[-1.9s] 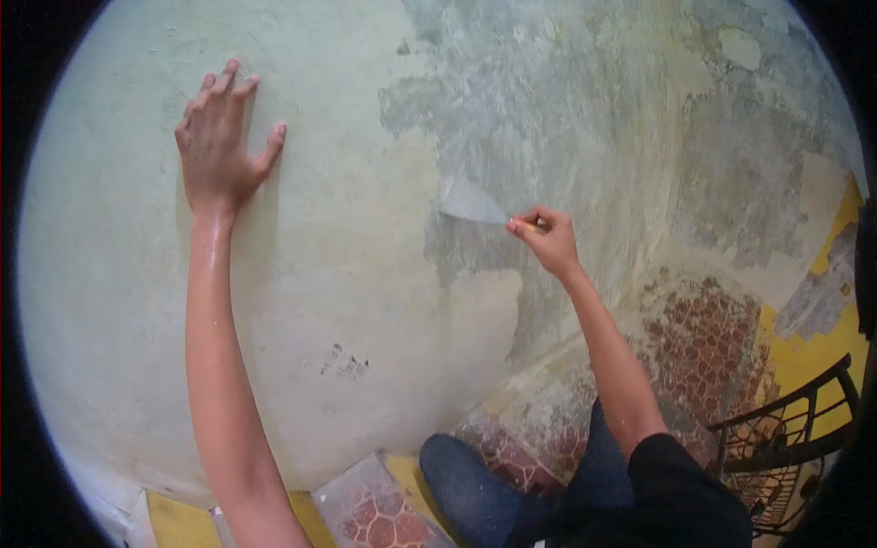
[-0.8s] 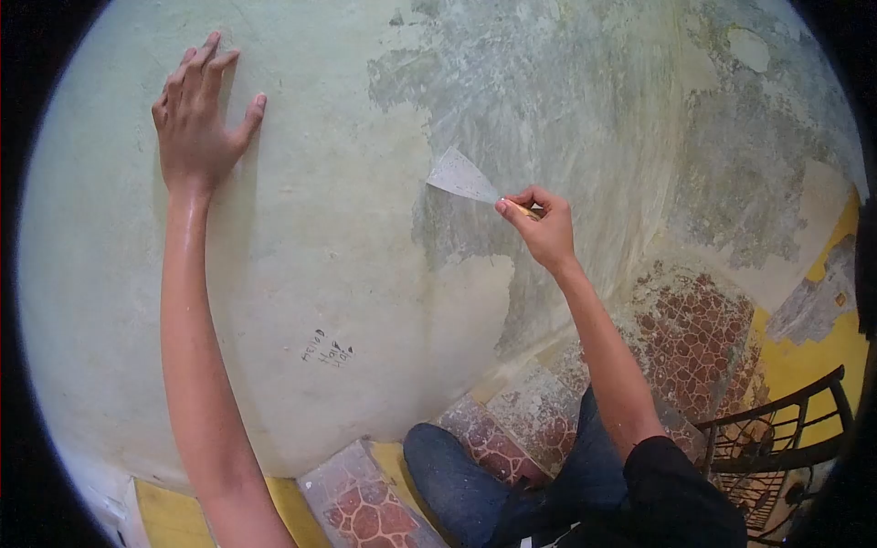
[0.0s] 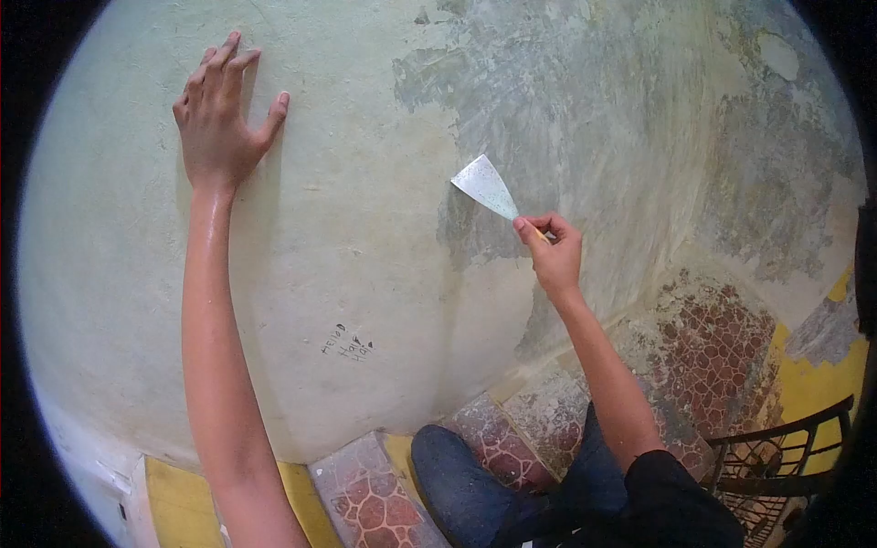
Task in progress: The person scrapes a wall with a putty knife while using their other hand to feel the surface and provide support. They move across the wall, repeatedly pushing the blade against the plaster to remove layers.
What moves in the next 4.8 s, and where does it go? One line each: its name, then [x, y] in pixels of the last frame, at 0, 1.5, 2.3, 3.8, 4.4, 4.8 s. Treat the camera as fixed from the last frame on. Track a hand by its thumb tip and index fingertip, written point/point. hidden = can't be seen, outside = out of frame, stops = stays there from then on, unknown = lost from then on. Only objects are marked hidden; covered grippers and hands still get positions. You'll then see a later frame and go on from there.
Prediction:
putty knife with yellow handle: [500, 201] [479, 239] [480, 217] [481, 201] [485, 204] [490, 199]
right hand: [516, 221]/[522, 228] [485, 278]/[491, 257] [488, 259]/[486, 229] [485, 244]/[485, 217] [494, 249]/[491, 221] [501, 240]/[496, 213]

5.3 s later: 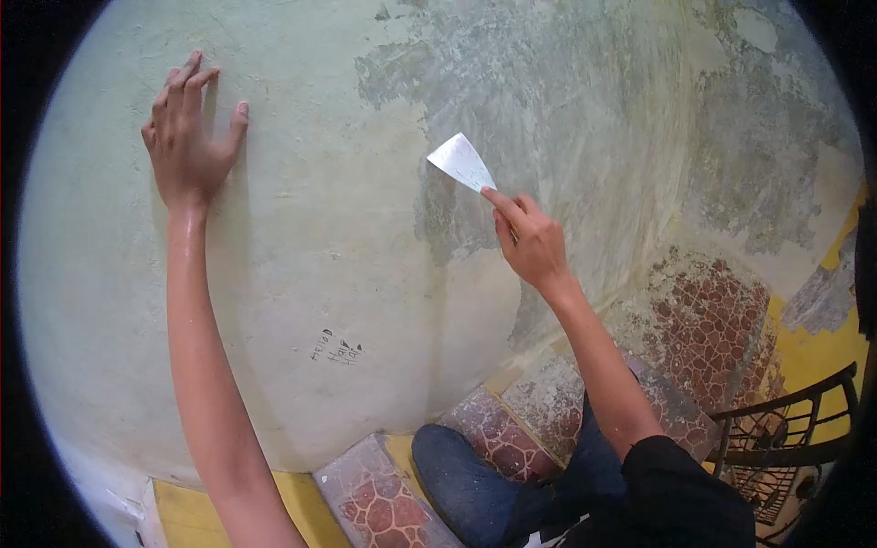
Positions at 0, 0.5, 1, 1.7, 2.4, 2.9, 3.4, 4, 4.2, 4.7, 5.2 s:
putty knife with yellow handle: [476, 177] [467, 137] [481, 133] [485, 149] [475, 161] [488, 167] [531, 165] [530, 119] [506, 92] [510, 100] [511, 105]
right hand: [498, 211]/[485, 190] [511, 159]/[490, 140] [523, 140]/[499, 137] [523, 157]/[502, 154] [514, 178]/[495, 166] [518, 176]/[517, 159] [580, 156]/[583, 144] [618, 67]/[593, 90] [592, 37]/[572, 61] [584, 58]/[567, 76] [589, 67]/[573, 86]

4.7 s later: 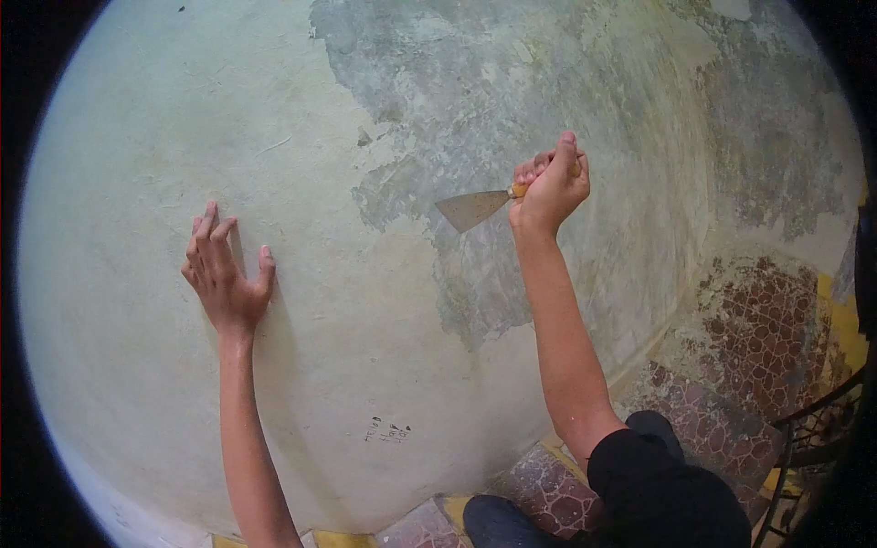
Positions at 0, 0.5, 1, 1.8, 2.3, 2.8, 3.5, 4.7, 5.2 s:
putty knife with yellow handle: [497, 199] [499, 206] [489, 204] [657, 330] [622, 332] [533, 216] [456, 181] [453, 173] [429, 176]
left hand: [254, 254]/[232, 222] [255, 253]/[233, 220] [260, 251]/[232, 223] [337, 381]/[308, 398] [360, 368]/[347, 369] unknown
right hand: [559, 133]/[547, 157] [566, 141]/[554, 167] [556, 130]/[549, 160] [693, 271]/[679, 274] [663, 271]/[654, 274] [585, 133]/[583, 164] [520, 91]/[514, 129] [494, 71]/[503, 110] [447, 75]/[461, 114]

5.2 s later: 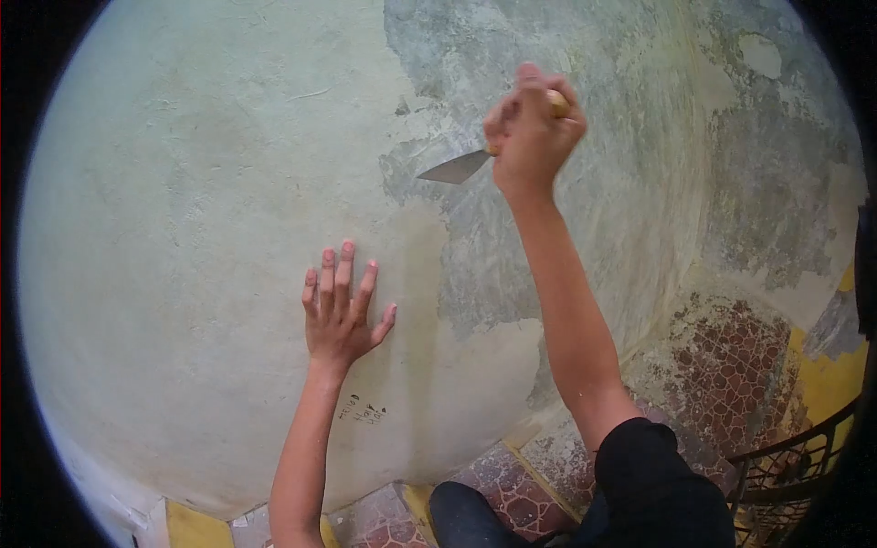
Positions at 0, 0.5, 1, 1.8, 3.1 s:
putty knife with yellow handle: [477, 159] [451, 148] [427, 145] hidden [624, 349]
left hand: [388, 302]/[372, 259] [386, 302]/[369, 261] [386, 303]/[369, 263] [421, 272]/[367, 225] [353, 206]/[329, 149]
right hand: [518, 67]/[522, 107] [466, 43]/[483, 87] [436, 49]/[460, 88] [734, 349]/[737, 346] [635, 287]/[648, 309]

